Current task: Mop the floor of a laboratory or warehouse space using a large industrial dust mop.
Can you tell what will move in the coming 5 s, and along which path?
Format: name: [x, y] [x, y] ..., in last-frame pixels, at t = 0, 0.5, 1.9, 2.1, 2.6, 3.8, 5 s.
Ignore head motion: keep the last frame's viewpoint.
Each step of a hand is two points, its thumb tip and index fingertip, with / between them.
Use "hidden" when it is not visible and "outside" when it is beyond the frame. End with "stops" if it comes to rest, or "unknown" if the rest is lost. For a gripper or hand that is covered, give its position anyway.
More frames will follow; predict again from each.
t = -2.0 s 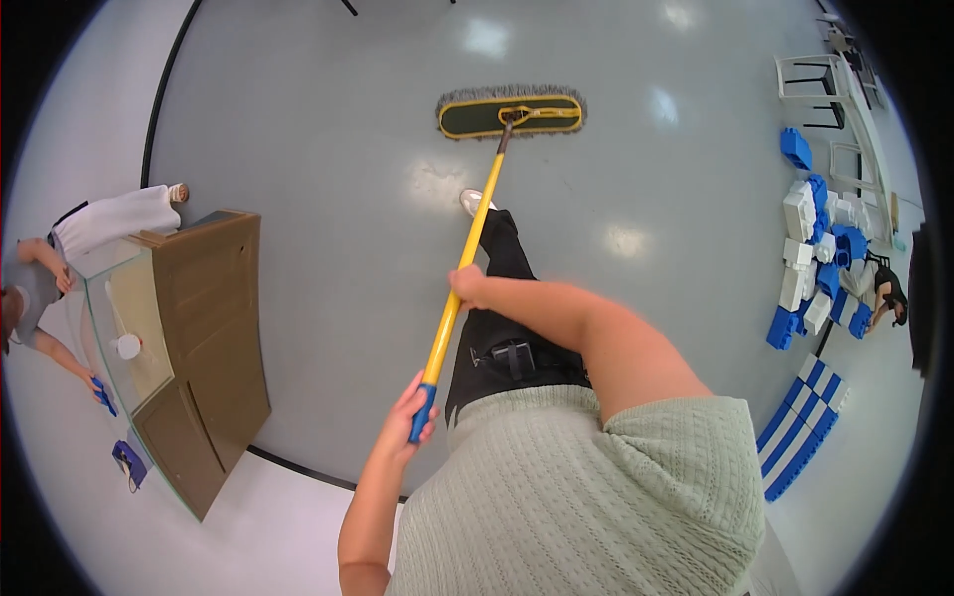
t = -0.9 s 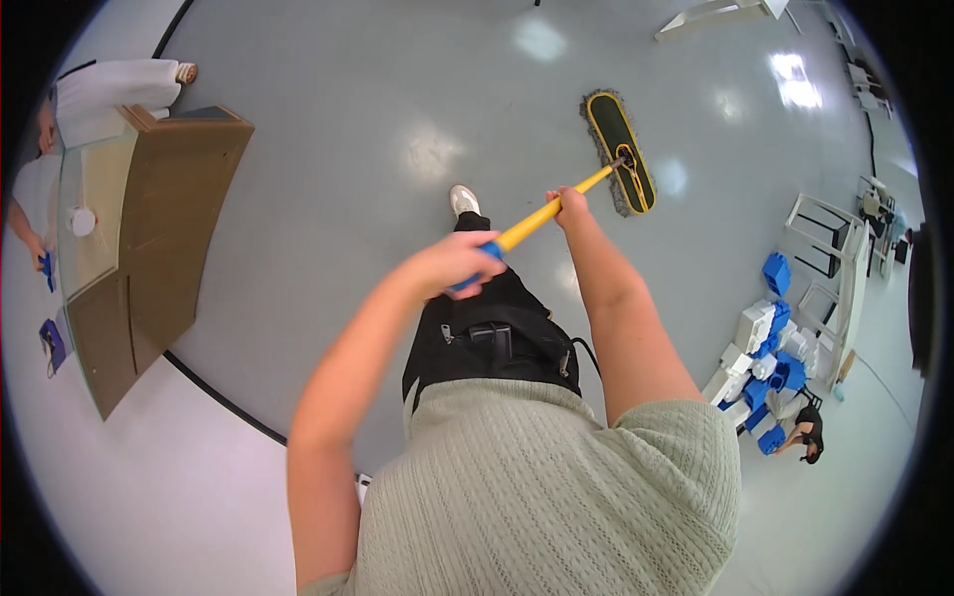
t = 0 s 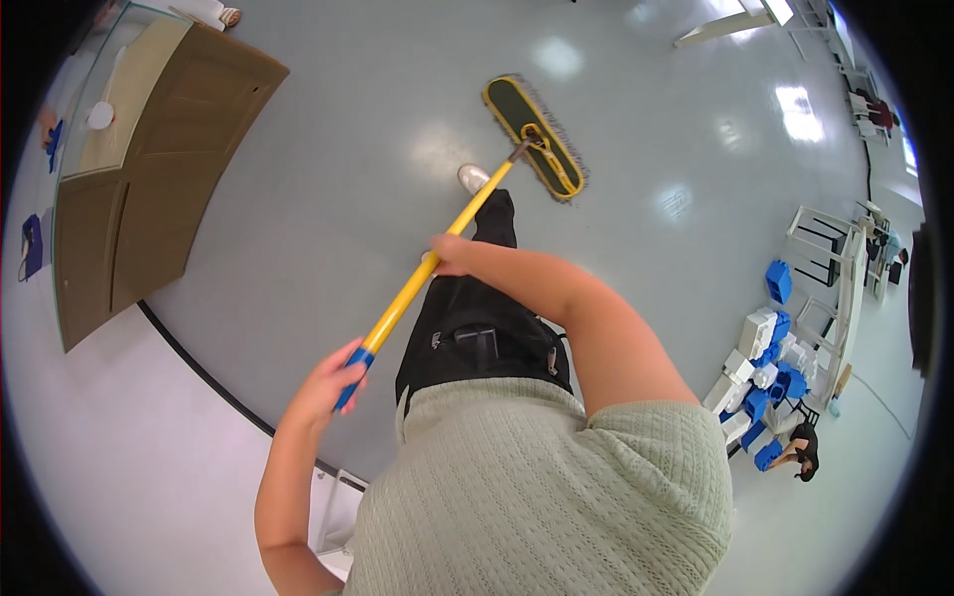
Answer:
yellow-handled dust mop: [532, 139] [424, 169] [380, 99] [294, 219] [246, 301] [218, 142] [183, 386]
left hand: [363, 366]/[364, 341] [344, 490]/[323, 444] [335, 339]/[338, 322] [309, 459]/[313, 443] [307, 519]/[295, 493] [230, 253]/[233, 247] [252, 492]/[256, 479]
right hand: [423, 250]/[421, 247] [382, 285]/[382, 284] [381, 241]/[382, 242] [335, 350]/[338, 347] [306, 373]/[309, 372] [279, 171]/[282, 167] [257, 416]/[256, 403]

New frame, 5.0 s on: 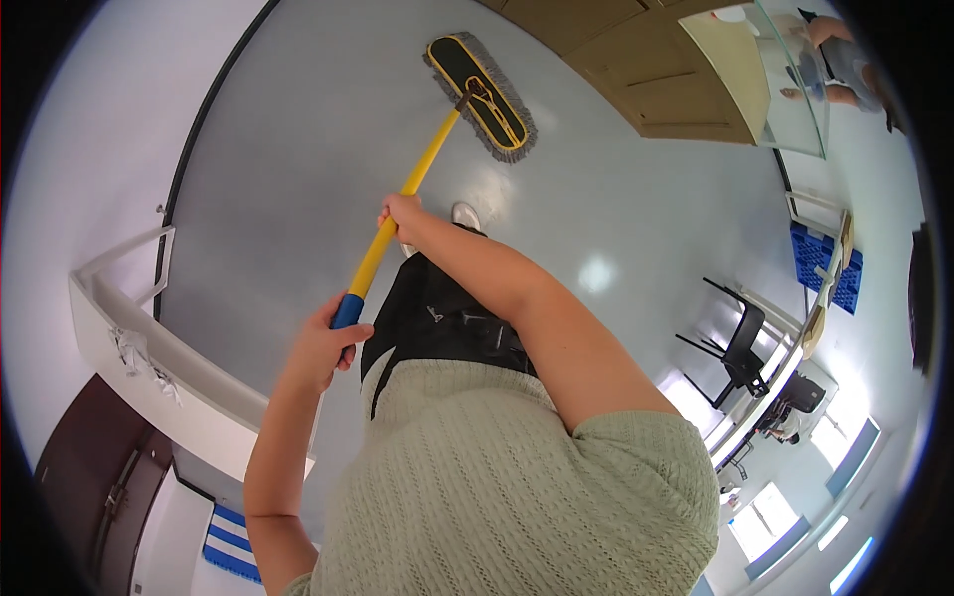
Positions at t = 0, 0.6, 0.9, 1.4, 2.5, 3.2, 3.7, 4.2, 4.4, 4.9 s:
yellow-handled dust mop: [477, 92] [471, 35] [532, 22] [577, 20] outside outside outside outside outside hidden
left hand: [368, 329]/[359, 299] [256, 245]/[271, 194] [252, 125]/[275, 89] [570, 17]/outside outside [121, 93]/[132, 78] [102, 110]/[110, 92] [127, 10]/outside outside unknown
right hand: [385, 203]/[397, 194] [378, 139]/[381, 141] [412, 108]/[412, 110] [584, 77]/[588, 83] outside [208, 49]/[210, 49] [193, 57]/[195, 61] outside outside outside

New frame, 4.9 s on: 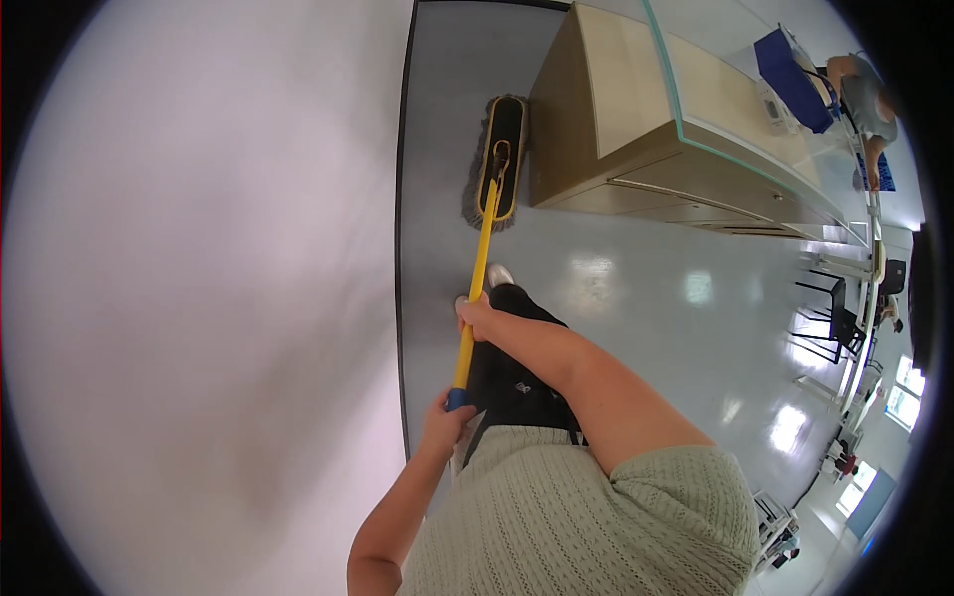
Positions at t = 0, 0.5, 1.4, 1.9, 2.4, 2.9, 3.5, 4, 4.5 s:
yellow-handled dust mop: [501, 155] [477, 73] outside outside outside outside outside outside [743, 44]
left hand: [475, 407]/[465, 390] [412, 284]/[407, 272] [373, 5]/[374, 13] [276, 2]/outside outside outside outside outside [704, 38]/[697, 38]
right hand: [458, 307]/[470, 294] [420, 211]/[435, 205] [409, 25]/[410, 32] [354, 11]/[354, 14] outside outside [733, 4]/[748, 8] outside outside

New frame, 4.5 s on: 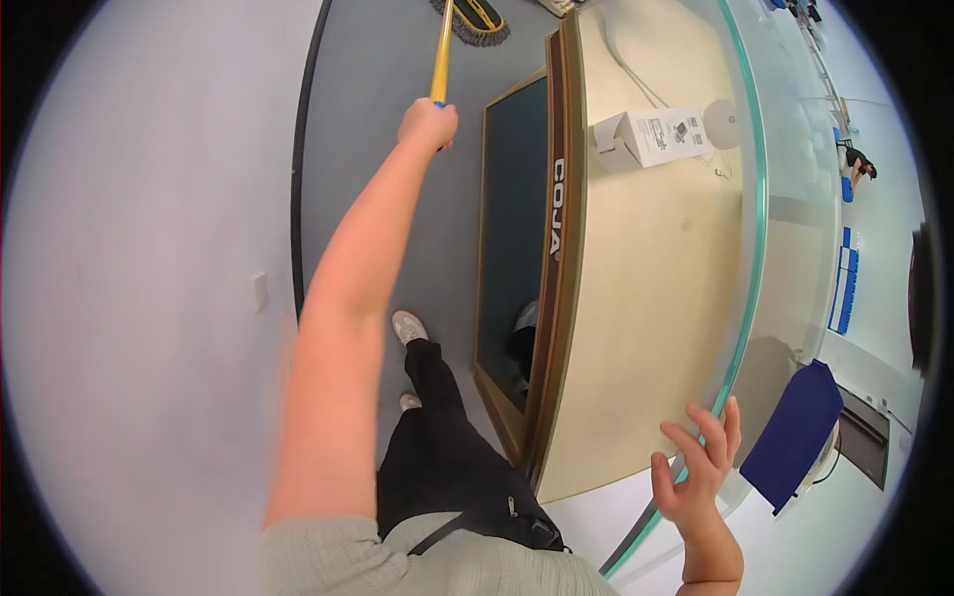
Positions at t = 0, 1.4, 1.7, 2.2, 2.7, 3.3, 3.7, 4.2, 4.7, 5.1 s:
yellow-handled dust mop: [465, 7] [470, 50] [436, 61] [402, 203] [397, 357] [427, 364] [442, 396] [448, 489] [442, 500] [422, 503]
left hand: [451, 108]/[444, 119] [433, 180]/[415, 160] [398, 208]/[388, 187] [390, 439]/[377, 418] [419, 586]/[405, 572] [450, 487]/[432, 468] [454, 504]/[436, 490] [477, 556]/[461, 548] [517, 590]/[501, 584] [538, 588]/[526, 590]
right hand: [669, 457]/[670, 434] [668, 455]/[672, 438] [664, 462]/[670, 443] [667, 436]/[675, 411] [670, 413]/[674, 387] [661, 404]/[667, 369] [620, 439]/[627, 407] [456, 540]/[449, 525] [472, 525]/[473, 520] [472, 496]/[479, 498]

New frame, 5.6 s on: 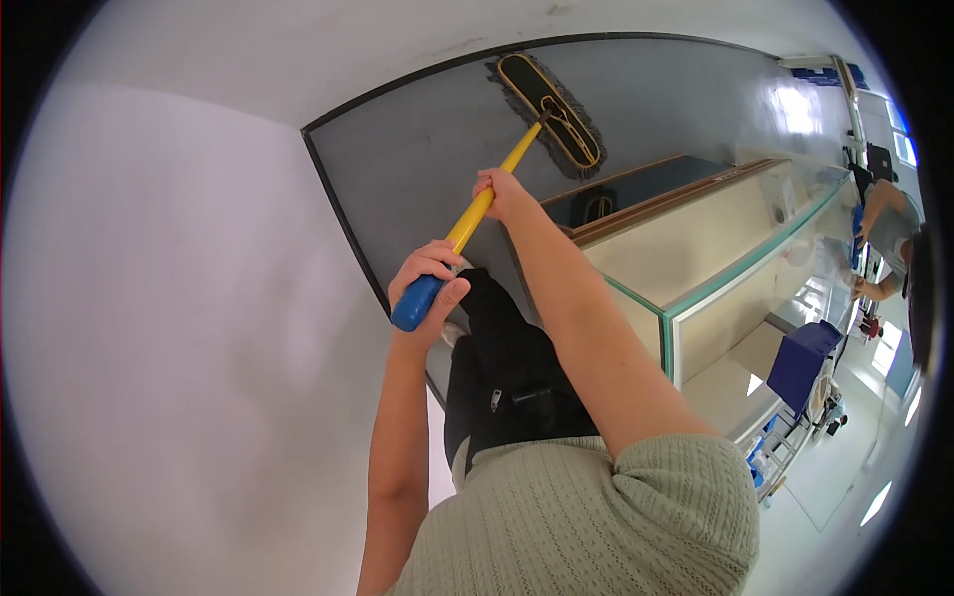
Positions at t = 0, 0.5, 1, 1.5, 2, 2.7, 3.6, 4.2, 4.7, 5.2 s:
yellow-handled dust mop: [550, 112] [561, 137] [577, 153] [551, 131] [517, 74] [537, 142] [481, 61] [509, 233] [536, 313] [534, 308]
left hand: [469, 280]/[455, 272] [494, 356]/[485, 358] [570, 390]/[564, 393] [553, 386]/[554, 386] [582, 278]/[568, 276] [600, 421]/[588, 418] [619, 242]/[601, 242] [584, 439]/[578, 441] [598, 519]/[592, 519] [608, 480]/[604, 479]
right hand: [479, 170]/[490, 176] [476, 227]/[475, 226] [519, 279]/[518, 281] [517, 281]/[518, 282] [515, 198]/[519, 202] [545, 317]/[545, 314] [501, 143]/[507, 143] [522, 323]/[525, 321] [547, 416]/[547, 418] [557, 381]/[559, 383]

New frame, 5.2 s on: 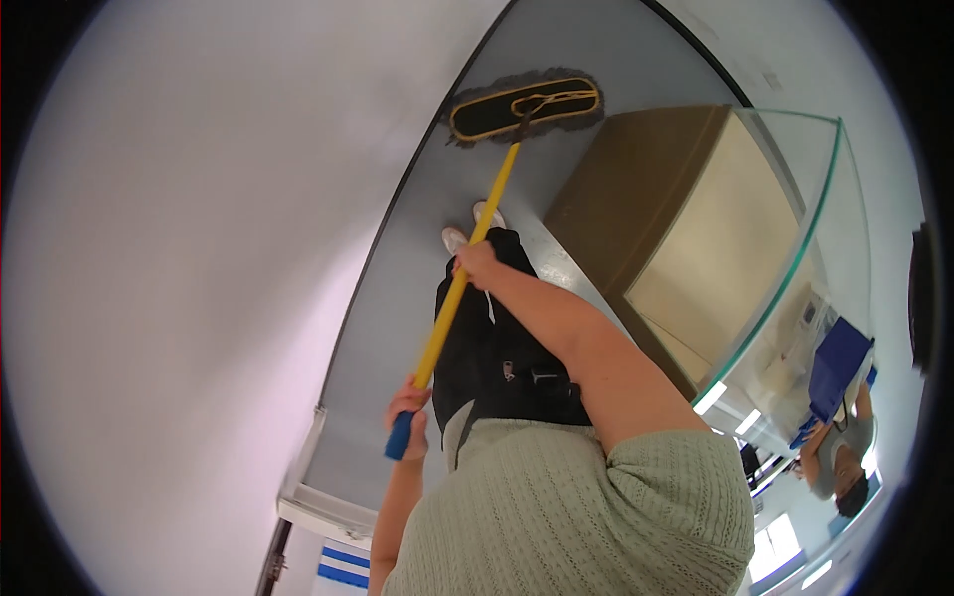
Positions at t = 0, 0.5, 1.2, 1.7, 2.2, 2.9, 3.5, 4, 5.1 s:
yellow-handled dust mop: [526, 107] [535, 121] [416, 336] [424, 299] [547, 168] [526, 261] [473, 410] [457, 458] [393, 454]
left hand: [424, 411]/[419, 405] [486, 378]/[473, 373] [403, 559]/[402, 555] [402, 542]/[403, 533] [458, 415]/[458, 405] [482, 463]/[472, 453] [459, 550]/[450, 547] outside/[430, 587] [408, 574]/[408, 566]
right hand: [458, 253]/[458, 256] [511, 197]/[516, 204] [402, 432]/[400, 431] [415, 433]/[421, 428] [482, 263]/[486, 270] [489, 285]/[481, 306] [443, 426]/[439, 439] [421, 481]/[423, 478] [419, 413]/[420, 412]

